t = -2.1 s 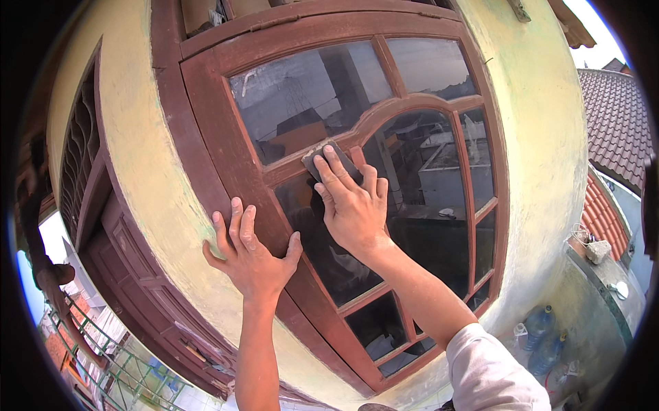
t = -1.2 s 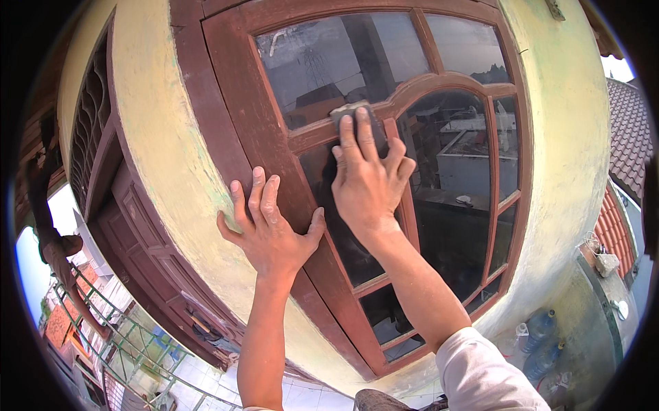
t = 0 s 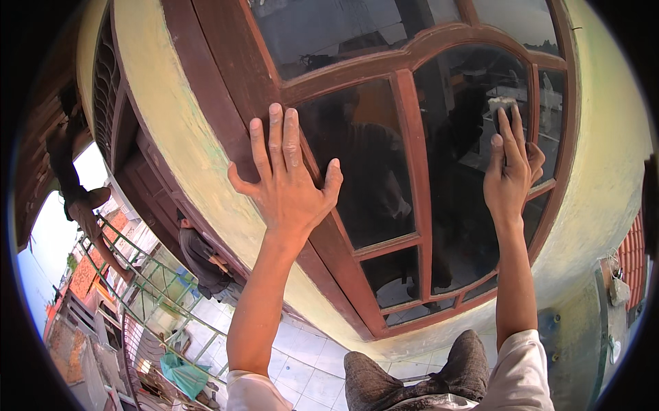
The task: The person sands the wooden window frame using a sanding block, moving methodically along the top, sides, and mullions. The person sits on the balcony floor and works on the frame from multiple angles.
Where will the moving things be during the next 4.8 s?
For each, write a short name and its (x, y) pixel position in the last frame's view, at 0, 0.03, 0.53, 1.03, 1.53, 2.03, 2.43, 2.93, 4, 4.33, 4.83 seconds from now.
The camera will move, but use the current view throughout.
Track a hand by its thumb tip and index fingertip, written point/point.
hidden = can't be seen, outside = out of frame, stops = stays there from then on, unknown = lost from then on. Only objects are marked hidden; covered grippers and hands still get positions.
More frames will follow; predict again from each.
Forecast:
dark sandpaper-wrapped sanding block: (505, 116) (511, 131) (562, 254) (565, 243) (569, 225) (470, 81) (444, 75) (423, 64) (398, 46) (410, 55) (384, 42)
left hand: (333, 159)/(290, 112) (342, 156)/(300, 107) (389, 133)/(340, 75) (353, 120)/(301, 75) (330, 132)/(320, 84) (328, 129)/(305, 83) (331, 128)/(301, 85) (320, 117)/(275, 84) (307, 126)/(270, 102) (302, 129)/(269, 104) (304, 131)/(267, 105)
right hand: (496, 137)/(497, 113) (503, 150)/(504, 127) (552, 260)/(556, 250) unknown

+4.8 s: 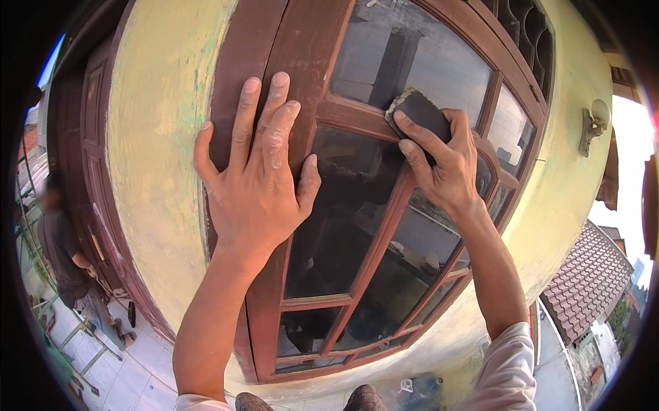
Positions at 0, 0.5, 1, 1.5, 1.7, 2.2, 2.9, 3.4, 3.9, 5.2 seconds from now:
dark sandpaper-wrapped sanding block: (420, 118) (446, 143) (381, 95) (370, 99) (387, 124) (369, 112) (427, 187) (424, 170) (404, 216) (409, 395)
left hand: (308, 159)/(298, 108) (324, 165)/(314, 119) (312, 163)/(285, 116) (319, 168)/(289, 121) (325, 168)/(294, 121) (315, 171)/(289, 129) (301, 173)/(284, 134) (296, 171)/(281, 130) (290, 169)/(276, 129) (234, 154)/(222, 115)
right hand: (411, 153)/(412, 126) (412, 152)/(404, 133) (378, 127)/(368, 106) (358, 131)/(346, 107) (363, 145)/(349, 124) (362, 139)/(349, 118) (408, 186)/(413, 165) (408, 177)/(421, 163) (393, 199)/(404, 186) (407, 400)/(411, 390)

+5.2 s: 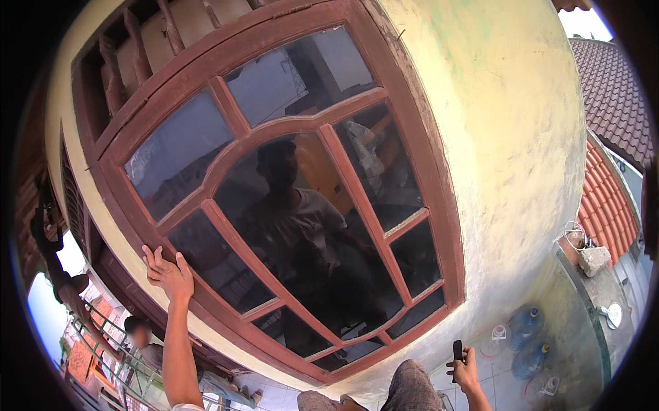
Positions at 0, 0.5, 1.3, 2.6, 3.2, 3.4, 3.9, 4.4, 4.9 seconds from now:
dark sandpaper-wrapped sanding block: (457, 358) (436, 366) (340, 389) (331, 399) (326, 394) (328, 402) (326, 395) (363, 362) (384, 301)
left hand: (176, 255)/(156, 247) (253, 324)/(233, 302) (336, 387)/(343, 385) (314, 397)/(325, 394) (329, 408)/(329, 402) (334, 410)/(339, 405) (346, 407)/(344, 397) (355, 393)/(354, 371) (211, 268)/(202, 242)
right hand: (454, 364)/(459, 350) (432, 367)/(440, 355) (340, 400)/(338, 371) (331, 397)/(333, 386) (314, 394)/(312, 386) (315, 405)/(317, 398) (323, 402)/(323, 390) (354, 370)/(366, 346) (396, 293)/(376, 278)

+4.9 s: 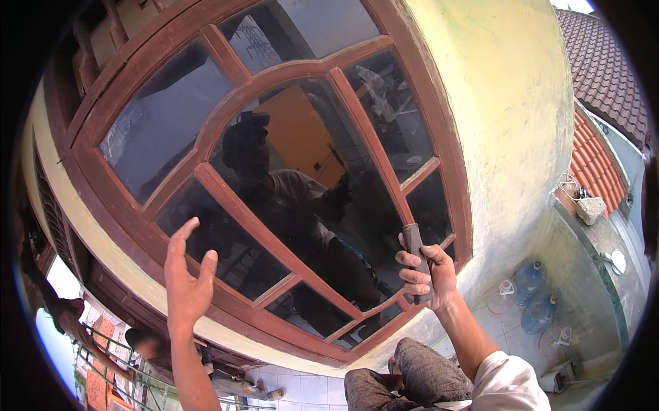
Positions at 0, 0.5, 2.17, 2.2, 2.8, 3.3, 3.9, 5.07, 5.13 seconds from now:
dark sandpaper-wrapped sanding block: (415, 257) (405, 220) (359, 89) (367, 108) (365, 105) (367, 91) (388, 113) (379, 122) (372, 119)
left hand: (209, 253)/(194, 222) (137, 178)/(128, 164) (134, 173)/(120, 164) (134, 172)/(121, 163) (138, 172)/(124, 164) (140, 170)/(126, 161) (150, 171)/(139, 157) (150, 167)/(138, 154) (148, 165)/(135, 152)
right hand: (427, 246)/(402, 233) (412, 200)/(390, 188) (357, 101)/(376, 92) (362, 111)/(379, 102) (361, 110)/(377, 101) (358, 93)/(373, 84) (368, 117)/(394, 96) (366, 117)/(379, 112) (362, 109)/(374, 103)

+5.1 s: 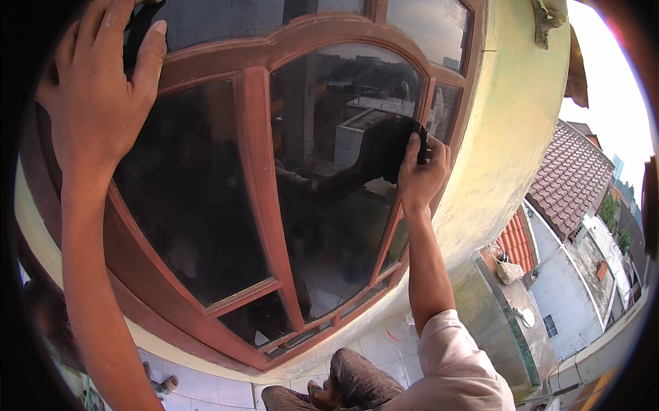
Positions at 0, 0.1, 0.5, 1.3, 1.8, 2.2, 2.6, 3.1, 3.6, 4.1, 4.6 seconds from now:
dark sandpaper-wrapped sanding block: (420, 145) (416, 139) (413, 112) (413, 135) (417, 166) (407, 165) (404, 159) (420, 117) (420, 91) (419, 116) (419, 110)
left hand: (144, 35)/(143, 5) (145, 30)/outside (120, 24)/outside (114, 40)/(112, 16) (115, 39)/(115, 15) (112, 42)/(110, 17) (108, 42)/(106, 18) (116, 41)/(112, 17) (115, 41)/(112, 17) (108, 44)/(103, 25) (121, 45)/(116, 23)
right hand: (412, 134)/(422, 135) (414, 125)/(424, 126) (404, 109)/(414, 107) (410, 130)/(422, 127) (411, 163)/(428, 151) (397, 153)/(410, 150) (401, 141)/(400, 142) (417, 100)/(418, 106) (415, 83)/(422, 91) (417, 98)/(419, 101) (414, 96)/(422, 101)

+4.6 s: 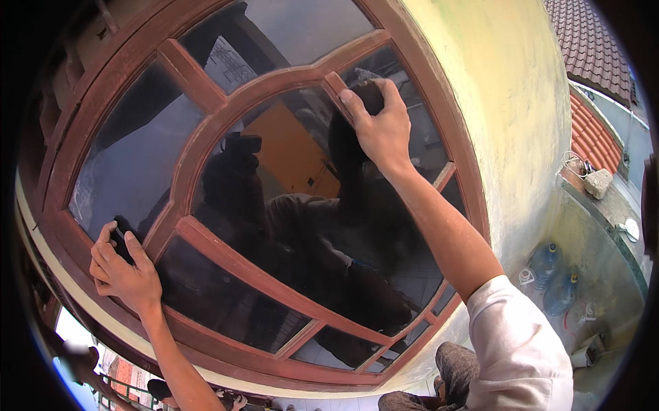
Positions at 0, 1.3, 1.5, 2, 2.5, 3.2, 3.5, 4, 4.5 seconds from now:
dark sandpaper-wrapped sanding block: (364, 99) (369, 125) (405, 170) (377, 110) (385, 153) (368, 124) (345, 89) (376, 136) (351, 104)
right hand: (342, 94)/(366, 84) (374, 161)/(361, 134) (394, 187)/(385, 163) (374, 150)/(363, 124) (380, 178)/(369, 154) (379, 162)/(354, 138) (358, 127)/(330, 104) (370, 153)/(352, 132) (353, 131)/(331, 107)

